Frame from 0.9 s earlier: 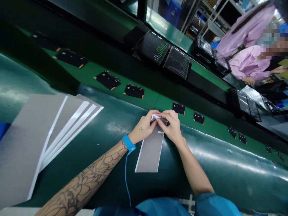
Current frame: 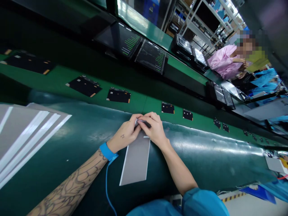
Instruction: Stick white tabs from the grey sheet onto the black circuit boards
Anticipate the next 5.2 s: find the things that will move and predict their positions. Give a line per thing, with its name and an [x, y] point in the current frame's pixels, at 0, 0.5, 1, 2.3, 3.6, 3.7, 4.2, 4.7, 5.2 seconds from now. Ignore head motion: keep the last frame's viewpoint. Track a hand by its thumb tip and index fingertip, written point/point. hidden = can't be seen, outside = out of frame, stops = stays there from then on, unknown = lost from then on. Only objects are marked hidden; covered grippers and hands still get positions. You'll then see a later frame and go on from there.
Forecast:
grey sheet of white tabs: [136, 155] [134, 155] [134, 156] [136, 152] [162, 148] stops
left hand: [141, 124]/[143, 118] [140, 124]/[144, 119] [141, 124]/[144, 118] [143, 123]/[146, 122] [168, 124]/[169, 118] [167, 124]/[169, 118] [168, 125]/[168, 118] [168, 125]/[169, 121] [168, 125]/[171, 122]
right hand: [139, 122]/[137, 121] [141, 122]/[139, 122] [140, 122]/[138, 121] [178, 110]/[178, 111] [167, 122]/[166, 121] [167, 122]/[166, 122] [173, 119]/[171, 119] [183, 113]/[182, 114] [182, 114]/[182, 116]

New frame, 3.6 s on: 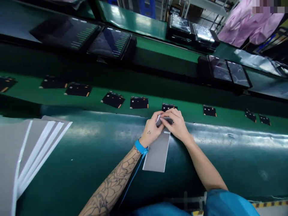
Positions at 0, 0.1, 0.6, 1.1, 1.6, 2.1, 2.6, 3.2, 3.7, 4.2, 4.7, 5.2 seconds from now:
grey sheet of white tabs: [158, 148] [157, 148] [156, 148] [157, 146] [157, 147] [156, 148] [149, 154] stops
left hand: [164, 121]/[164, 114] [163, 121]/[164, 114] [164, 122]/[164, 114] [164, 122]/[165, 118] [164, 122]/[167, 119] [162, 124]/[163, 119] [155, 125]/[157, 117] [156, 125]/[157, 118] [156, 125]/[157, 120] [156, 126]/[158, 122] [156, 125]/[158, 121] [155, 125]/[158, 119]
right hand: [161, 119]/[160, 118] [161, 119]/[160, 120] [166, 115]/[165, 116] [183, 107]/[184, 108] [183, 108]/[185, 109] [185, 106]/[191, 104] [155, 122]/[152, 121] [155, 124]/[154, 123] [173, 102]/[174, 103] [173, 102]/[174, 104] [174, 101]/[176, 102] [156, 123]/[154, 122]

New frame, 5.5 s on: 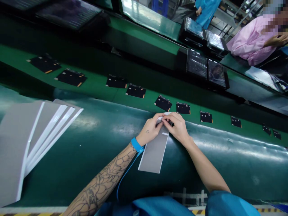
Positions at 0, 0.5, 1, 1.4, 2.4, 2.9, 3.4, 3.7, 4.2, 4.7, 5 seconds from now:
right hand: [164, 120]/[162, 121] [176, 112]/[175, 112] [188, 109]/[188, 110] [189, 109]/[191, 109] [165, 121]/[163, 121] [165, 122]/[164, 121] [188, 107]/[189, 108] [189, 108]/[190, 109] [192, 110]/[193, 110] [172, 121]/[170, 119] [167, 121]/[164, 120]

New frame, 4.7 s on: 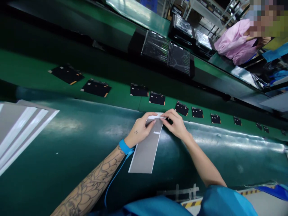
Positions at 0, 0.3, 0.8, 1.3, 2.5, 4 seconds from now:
right hand: [163, 120]/[161, 118] [158, 120]/[155, 120] [163, 116]/[162, 116] [190, 109]/[191, 110] [159, 122]/[157, 119] [185, 103]/[186, 104]

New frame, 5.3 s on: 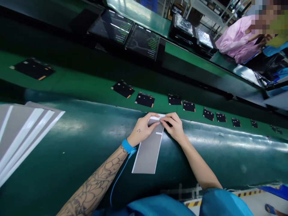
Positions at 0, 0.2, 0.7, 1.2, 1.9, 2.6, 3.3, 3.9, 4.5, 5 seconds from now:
grey sheet of white tabs: [148, 148] [148, 148] [147, 148] [148, 147] [150, 148] [163, 144] stops
left hand: [158, 122]/[159, 117] [158, 122]/[159, 117] [157, 122]/[159, 118] [158, 122]/[157, 119] [157, 123]/[156, 119] [169, 120]/[171, 116] stops
right hand: [162, 122]/[159, 120] [162, 122]/[159, 120] [162, 123]/[159, 121] [174, 115]/[173, 115] [197, 107]/[197, 108] [175, 120]/[172, 118] [185, 111]/[184, 111] [196, 103]/[196, 102] [198, 104]/[200, 102] [178, 120]/[175, 117]

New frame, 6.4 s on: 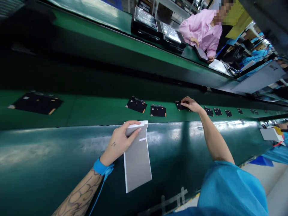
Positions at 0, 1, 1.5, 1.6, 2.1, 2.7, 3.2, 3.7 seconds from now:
grey sheet of white tabs: [137, 157] [137, 158] [136, 159] [136, 159] [116, 192] [91, 202] [99, 193] [99, 193]
black circuit board: [181, 106] [181, 106] [189, 106] [191, 106] [192, 115] [151, 154] [148, 152] [145, 152]
left hand: [140, 129]/[139, 126] [140, 129]/[140, 125] [141, 130]/[139, 126] [142, 130]/[139, 126] [145, 156]/[146, 154] [150, 156]/[152, 142] [154, 152]/[152, 140] [154, 151]/[152, 141]
right hand: [181, 104]/[181, 104] [187, 105]/[185, 104] [186, 106]/[186, 102] [185, 110]/[187, 100] [184, 111]/[186, 108] [158, 144]/[156, 142] [156, 144]/[154, 144] [157, 143]/[155, 144]

